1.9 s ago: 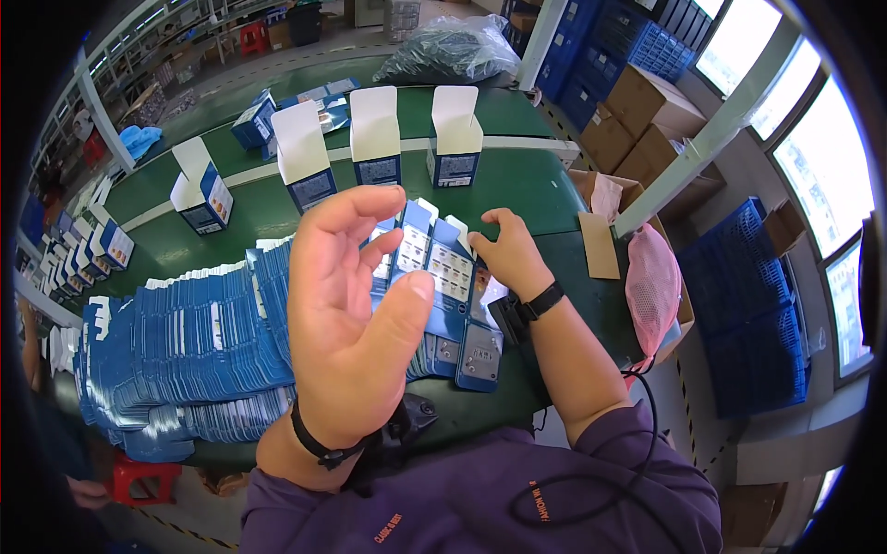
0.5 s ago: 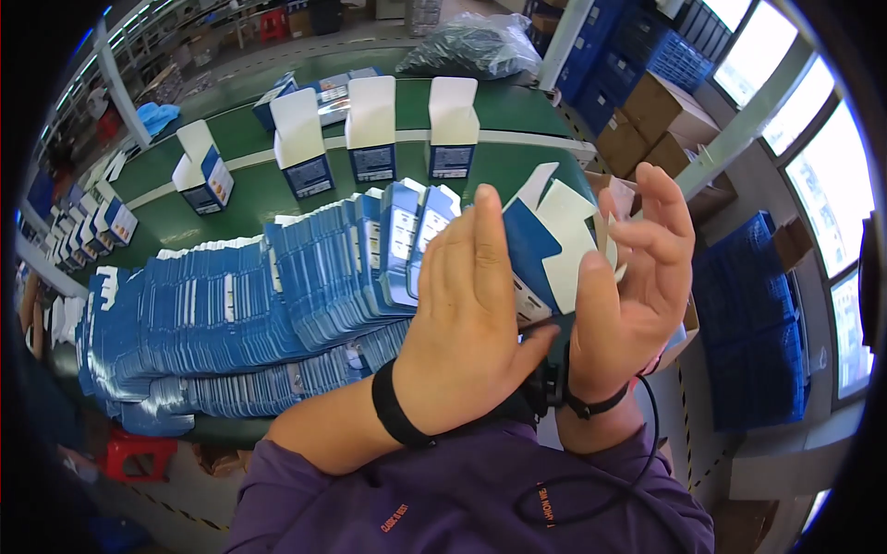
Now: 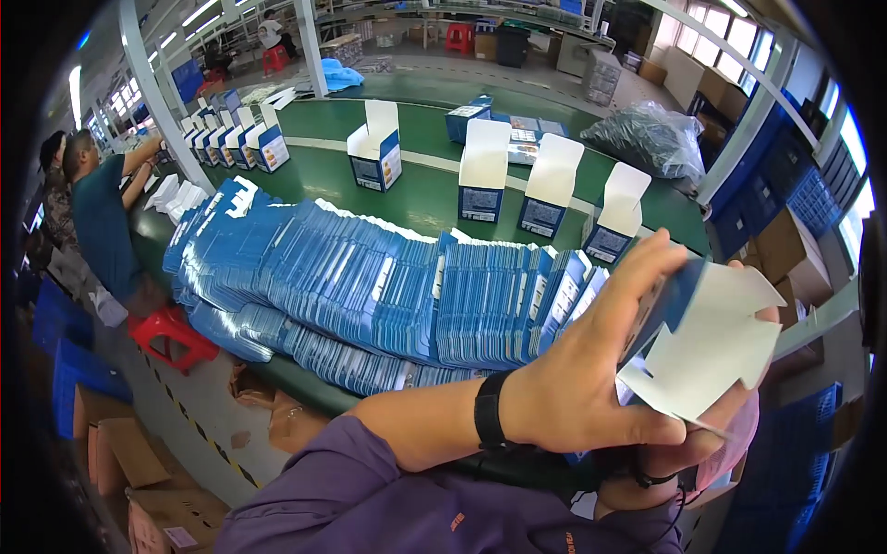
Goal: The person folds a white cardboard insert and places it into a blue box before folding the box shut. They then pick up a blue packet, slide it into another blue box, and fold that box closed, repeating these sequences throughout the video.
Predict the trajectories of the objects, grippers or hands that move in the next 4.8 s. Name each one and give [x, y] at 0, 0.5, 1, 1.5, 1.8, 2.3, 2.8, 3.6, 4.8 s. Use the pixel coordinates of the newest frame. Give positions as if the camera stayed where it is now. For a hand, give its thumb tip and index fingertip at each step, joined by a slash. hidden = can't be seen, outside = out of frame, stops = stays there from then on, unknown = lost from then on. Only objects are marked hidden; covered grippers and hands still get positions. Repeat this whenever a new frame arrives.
blue and white carton: [693, 339] [682, 347] [622, 322] [597, 317] [621, 328] [614, 340] [607, 350] [588, 201] [588, 201]
blue and white carton: hidden hidden hidden hidden hidden hidden hidden [679, 360] [711, 348]
left hand: [678, 372]/[702, 268] [644, 375]/[656, 301] [637, 360]/[653, 310] [631, 338]/[595, 209] [633, 361]/[674, 260] [647, 337]/[614, 248] [631, 272]/[628, 235] [566, 262]/[559, 164] [684, 384]/[702, 276]
right hand: [724, 405]/[756, 303] [739, 372]/[748, 289] [663, 337]/[674, 315] [685, 350]/[695, 283] [649, 441]/[701, 270] [615, 424]/[689, 269] [669, 356]/[681, 284] [650, 300]/[655, 315] [747, 368]/[757, 285]

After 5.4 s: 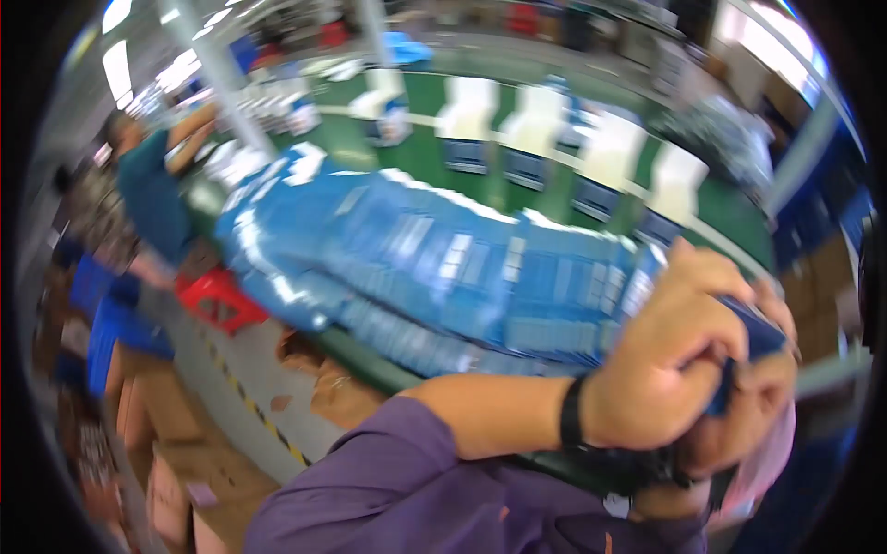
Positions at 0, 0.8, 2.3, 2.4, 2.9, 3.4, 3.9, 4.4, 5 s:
blue and white carton: [741, 346] [720, 219] [699, 214] stops
blue and white carton: hidden [742, 349] [769, 365] [770, 371] [765, 365] [771, 337] [742, 241] [701, 217] [701, 217]
blue and white carton: hidden hidden hidden hidden hidden hidden [745, 359] [746, 356] [738, 376]
left hand: [706, 353]/[733, 352] [686, 281]/[660, 179] [736, 402]/[759, 296] [737, 403]/[762, 299] [726, 371]/[768, 346] [730, 388]/[753, 276] [708, 285]/[690, 204] [723, 301]/[710, 210] [733, 330]/[731, 248]
right hand: [748, 370]/[741, 380] [736, 246]/[733, 253] [782, 381]/[802, 298] [790, 382]/[799, 299] [768, 391]/[771, 367] [798, 351]/[799, 275] [743, 262]/[738, 266] [680, 315]/[689, 313] [676, 322]/[692, 314]

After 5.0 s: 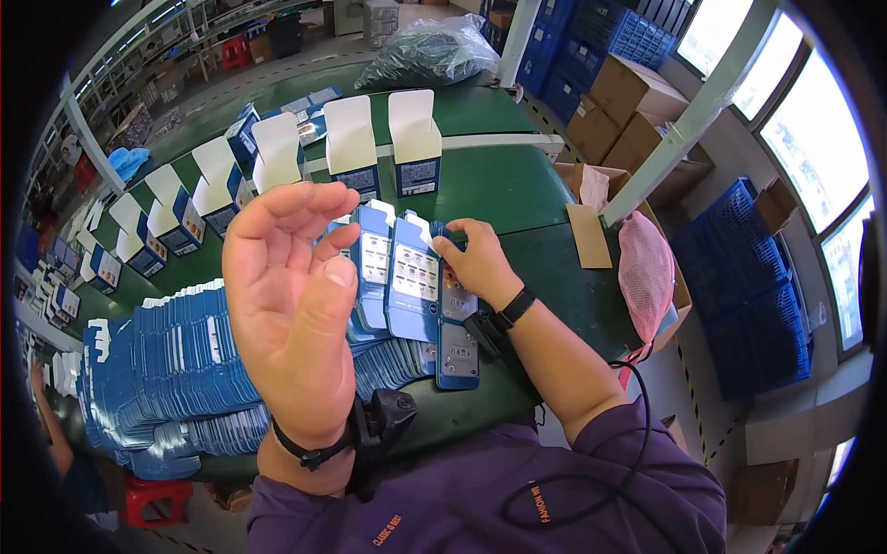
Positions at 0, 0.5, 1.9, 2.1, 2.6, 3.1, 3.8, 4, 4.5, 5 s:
blue and white carton: [432, 288] [379, 268] [120, 498] [101, 426] [462, 237] [479, 228] [418, 281] [499, 148] [357, 132] [357, 132]
blue and white carton: hidden hidden hidden hidden hidden hidden hidden hidden [451, 255] [470, 272]
left hand: [340, 262]/[296, 179] [444, 305]/[387, 185] [451, 284]/[432, 243] [484, 288]/[469, 219] [457, 300]/[408, 155] [495, 300]/[390, 137] [334, 213]/[366, 157] [262, 214]/[275, 156] [209, 245]/[205, 164] [385, 265]/[342, 170]
right hand: [439, 244]/[454, 225] [507, 202]/[524, 201] [512, 267]/[482, 156] [517, 237]/[503, 158] [552, 238]/[468, 145] [514, 328]/[480, 141] [504, 251]/[461, 159] [525, 150]/[507, 148] [443, 167]/[456, 178] [482, 214]/[497, 199]

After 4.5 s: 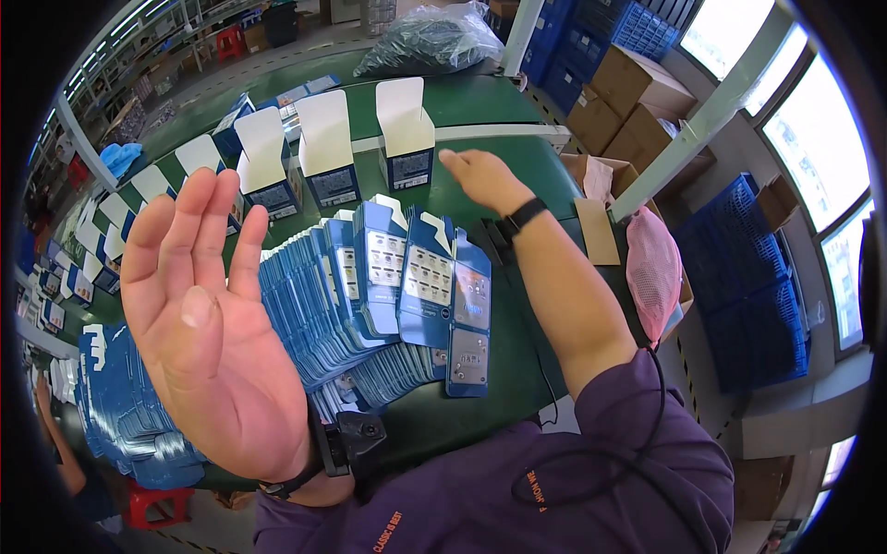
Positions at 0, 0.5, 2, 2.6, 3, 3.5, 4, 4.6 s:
blue and white carton: [446, 291] [467, 304] [441, 238] [358, 266] [447, 256] [521, 154] [392, 130] [392, 130]
blue and white carton: hidden hidden [620, 314] [620, 314] [620, 314] [620, 314] [620, 314] [640, 343]
left hand: [167, 297]/[163, 191] [368, 309]/[316, 191] [420, 295]/[354, 186] [303, 264]/[268, 194] [412, 271]/[371, 215] [330, 239]/[319, 174] [242, 291]/[209, 186] [453, 301]/[425, 204]
right hand: [440, 165]/[455, 176] [482, 218]/[498, 202] [463, 301]/[499, 132] [448, 255]/[437, 172] [455, 251]/[443, 181] [517, 163]/[495, 140] [472, 173]/[482, 181] [516, 330]/[534, 304]

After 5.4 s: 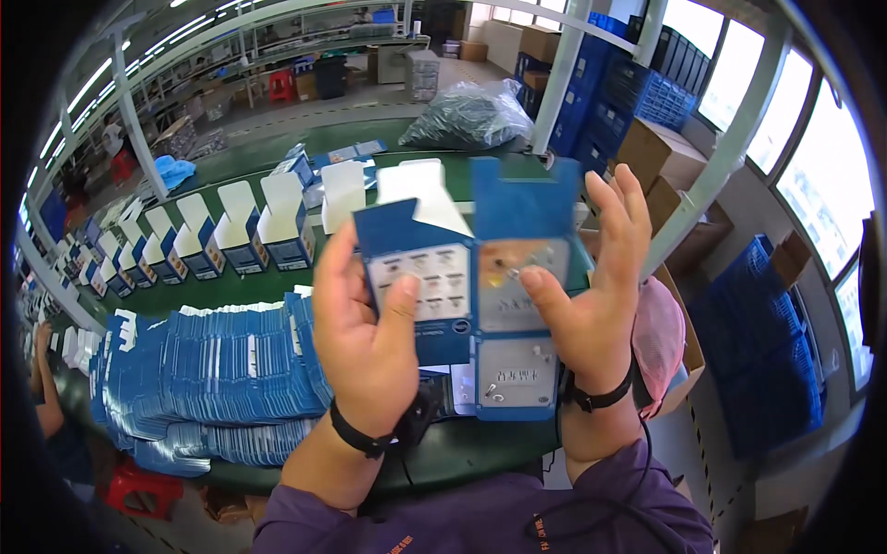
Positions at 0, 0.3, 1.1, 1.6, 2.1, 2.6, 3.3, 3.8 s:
blue and white carton: [471, 284] [335, 234] [527, 301] [485, 319] [444, 282] [493, 284] [433, 302] [444, 202]
left hand: [415, 279]/[370, 221] [396, 296]/[358, 239] [503, 376]/[506, 277] [500, 349]/[465, 240] [442, 320]/[440, 295] [467, 330]/[454, 238] [337, 238]/[374, 211] [389, 389]/[374, 317]
right hand: [540, 281]/[584, 211] [586, 269]/[650, 179] [548, 293]/[608, 208] [562, 308]/[559, 203] [486, 304]/[477, 309] [479, 299]/[481, 212] [487, 296]/[462, 235] [468, 208]/[473, 211]

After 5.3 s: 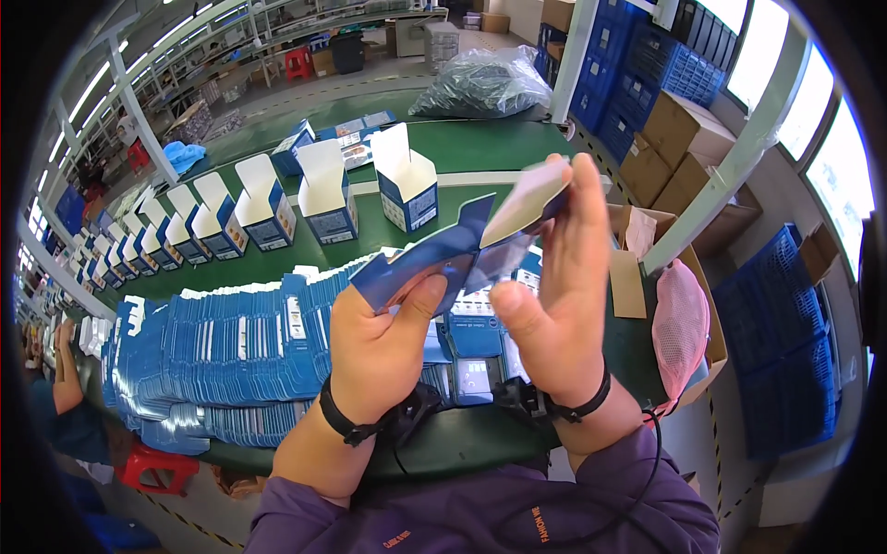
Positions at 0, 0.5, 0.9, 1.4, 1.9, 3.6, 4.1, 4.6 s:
blue and white carton: [468, 247] [512, 280] [487, 288] [478, 293] [470, 283] [457, 172] stops
blue and white carton: hidden hidden hidden [592, 275] [592, 275] [570, 325] [578, 269] [572, 257]
left hand: [463, 304]/[421, 233] [478, 325]/[442, 242] [451, 300]/[448, 268] [486, 336]/[481, 226] [478, 314]/[491, 254] [379, 281]/[364, 202] [576, 314]/[494, 219] [537, 319]/[496, 208]
right hand: [490, 299]/[573, 169] [529, 281]/[535, 194] [517, 285]/[507, 268] [505, 294]/[509, 215] [507, 299]/[505, 236] [574, 279]/[589, 269] [616, 325]/[640, 255] [752, 308]/[705, 192]

